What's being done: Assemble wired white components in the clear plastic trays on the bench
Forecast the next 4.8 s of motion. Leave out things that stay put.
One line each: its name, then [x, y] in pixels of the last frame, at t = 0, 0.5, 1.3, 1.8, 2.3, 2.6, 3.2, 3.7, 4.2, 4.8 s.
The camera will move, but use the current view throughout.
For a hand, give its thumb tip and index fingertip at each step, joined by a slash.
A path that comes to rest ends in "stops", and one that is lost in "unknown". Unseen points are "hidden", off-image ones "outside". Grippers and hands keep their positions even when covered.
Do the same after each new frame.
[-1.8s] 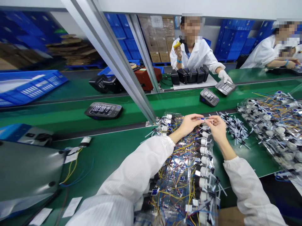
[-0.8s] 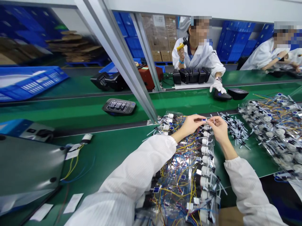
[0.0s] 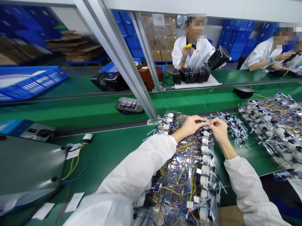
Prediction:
white cylindrical component with yellow and blue wires: [206, 127] [206, 127] [216, 116] [249, 90] [247, 94] [232, 97] [252, 77] [251, 100] [207, 122] [206, 122]
left hand: [207, 124]/[207, 121] [206, 123]/[206, 120] [196, 113]/[198, 111] [204, 120]/[205, 117] [201, 116]/[201, 118] [204, 127]/[203, 129] [214, 110]/[215, 105] [169, 75]/[171, 77] [192, 95]/[189, 92] [206, 117]/[205, 114]
right hand: [207, 122]/[210, 124] [207, 121]/[210, 121] [227, 111]/[228, 112] [285, 89]/[288, 92] [282, 89]/[284, 93] [257, 88]/[257, 91] outside [271, 103]/[274, 107] [216, 116]/[219, 115] [207, 117]/[209, 115]

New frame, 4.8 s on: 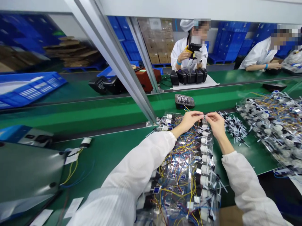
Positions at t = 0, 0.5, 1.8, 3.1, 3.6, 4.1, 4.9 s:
left hand: [204, 116]/[203, 114] [204, 118]/[204, 116] [204, 120]/[203, 117] [151, 150]/[154, 163] outside unknown
right hand: [205, 117]/[207, 115] [204, 117]/[207, 114] [204, 119]/[208, 119] [209, 118]/[206, 116] [192, 109]/[190, 108] [186, 119]/[188, 116] [184, 121]/[188, 117]

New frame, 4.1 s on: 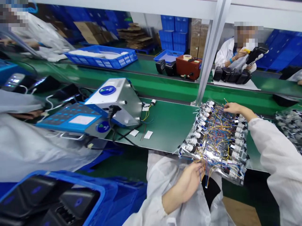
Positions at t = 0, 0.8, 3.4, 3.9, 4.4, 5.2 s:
right hand: [223, 110]/[225, 110] [222, 111]/[225, 110] [198, 151]/[200, 151] [200, 151]/[201, 149] unknown

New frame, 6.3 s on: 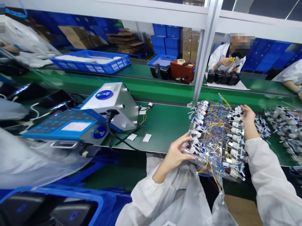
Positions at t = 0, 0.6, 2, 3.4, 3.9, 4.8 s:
clear plastic tray of wired white components: [217, 137] [218, 139] [171, 136] [166, 133] stops
left hand: [195, 159]/[192, 139] [193, 167]/[189, 142] [139, 166]/[131, 150] [140, 161]/[140, 160] [137, 162]/[137, 163] [144, 126]/[142, 122]
right hand: [243, 109]/[245, 106] [244, 106]/[247, 102] [194, 105]/[196, 104] [192, 141]/[189, 135] [190, 145]/[188, 137] [183, 145]/[179, 141]

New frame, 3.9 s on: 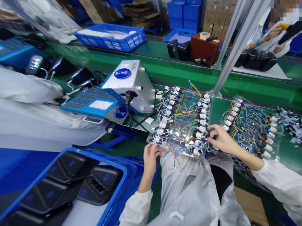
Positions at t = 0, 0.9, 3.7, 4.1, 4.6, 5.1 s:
left hand: [155, 145]/[155, 146] [162, 112]/[159, 107] [149, 149]/[144, 145] [156, 146]/[156, 143] [167, 143]/[168, 142] [166, 139]/[166, 137]
right hand: [209, 139]/[208, 130] [204, 140]/[198, 133] [276, 139]/[275, 130] [211, 94]/[207, 93] [196, 90]/[195, 92] [195, 84]/[193, 85]

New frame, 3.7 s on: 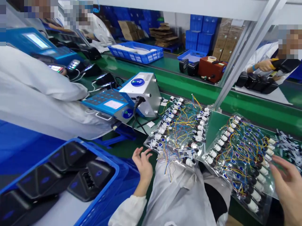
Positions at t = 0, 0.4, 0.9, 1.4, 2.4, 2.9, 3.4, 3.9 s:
clear plastic tray of wired white components: [181, 131] [183, 130] [183, 130] [182, 125] [181, 123] [179, 118] [176, 118] [175, 117]
short white tube piece: hidden hidden [205, 144] [205, 144] [205, 144] [205, 144] [205, 119] [214, 117]
left hand: [144, 151]/[140, 147] [152, 150]/[152, 147] [162, 147]/[163, 148] [161, 144]/[163, 143] [159, 140]/[156, 147] [195, 138]/[194, 129] [195, 132]/[191, 122] [191, 128]/[188, 121]
right hand: [268, 160]/[267, 150] [210, 108]/[207, 107] [198, 102]/[197, 104] [197, 97]/[196, 98] [205, 97]/[204, 95] [208, 116]/[207, 112] [206, 113]/[205, 109] [208, 114]/[209, 114]

